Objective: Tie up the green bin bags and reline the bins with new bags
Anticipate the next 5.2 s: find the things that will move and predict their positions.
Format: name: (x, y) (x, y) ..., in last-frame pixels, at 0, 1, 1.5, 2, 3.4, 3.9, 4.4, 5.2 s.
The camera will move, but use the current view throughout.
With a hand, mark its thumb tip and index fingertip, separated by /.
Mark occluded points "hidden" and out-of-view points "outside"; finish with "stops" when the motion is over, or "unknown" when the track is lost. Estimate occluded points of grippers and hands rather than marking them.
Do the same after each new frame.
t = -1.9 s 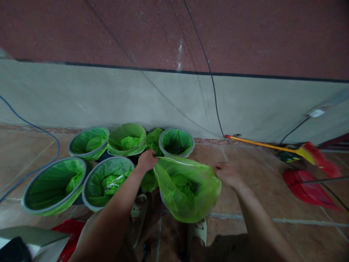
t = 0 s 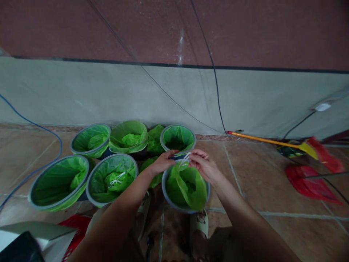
green bin bag with white drawstrings: (186, 186) (183, 187) (180, 184) (180, 191) (180, 188) (180, 185) (181, 185) (180, 189)
left hand: (176, 165)/(182, 160) (174, 156)/(175, 163) (176, 148)/(176, 156) (197, 174)/(196, 180) (185, 165)/(186, 167) (177, 162)/(179, 164) (187, 155)/(185, 166) (193, 165)/(190, 171)
right hand: (189, 157)/(188, 157) (201, 211)/(201, 206) (210, 166)/(206, 159) (195, 157)/(192, 154) (187, 167)/(185, 170) (202, 165)/(203, 170) (208, 150)/(207, 156) (187, 171)/(186, 167)

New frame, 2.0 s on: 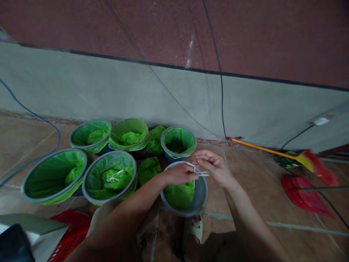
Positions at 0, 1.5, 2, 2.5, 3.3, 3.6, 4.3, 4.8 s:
left hand: (197, 177)/(195, 183) (185, 168)/(186, 169) (178, 163)/(179, 166) (188, 157)/(185, 168) (193, 168)/(190, 173) (191, 164)/(189, 170) (192, 173)/(190, 172) (189, 169)/(193, 166)
right hand: (197, 160)/(194, 156) (187, 169)/(185, 172) (202, 169)/(202, 174) (210, 154)/(208, 160) (187, 173)/(185, 169) (194, 166)/(191, 167) (189, 178)/(188, 178) (187, 169)/(185, 172)

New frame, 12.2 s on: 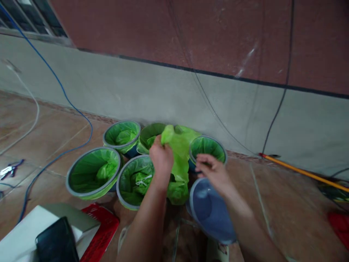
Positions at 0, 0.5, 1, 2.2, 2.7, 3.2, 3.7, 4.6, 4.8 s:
green bin bag with white drawstrings: (177, 193) (176, 186) (175, 180) hidden hidden hidden hidden hidden hidden
empty green bin bag: (176, 151) (150, 134) (164, 140) outside outside outside hidden outside outside
left hand: (164, 144)/(167, 139) (151, 137)/(154, 136) (156, 141)/(158, 136) (266, 248)/(251, 242) outside/(232, 249) (197, 236)/(189, 211) unknown

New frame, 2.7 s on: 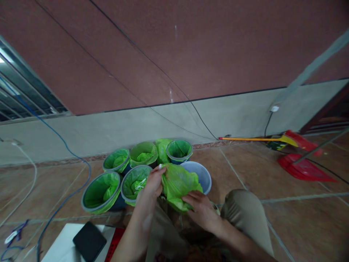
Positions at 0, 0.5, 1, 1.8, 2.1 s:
empty green bin bag: (180, 186) (179, 192) (184, 196) (189, 194) (187, 183)
left hand: (169, 169)/(167, 168) (150, 165)/(149, 162) (168, 170)/(169, 170) (163, 169)/(168, 162) (155, 173)/(160, 163)

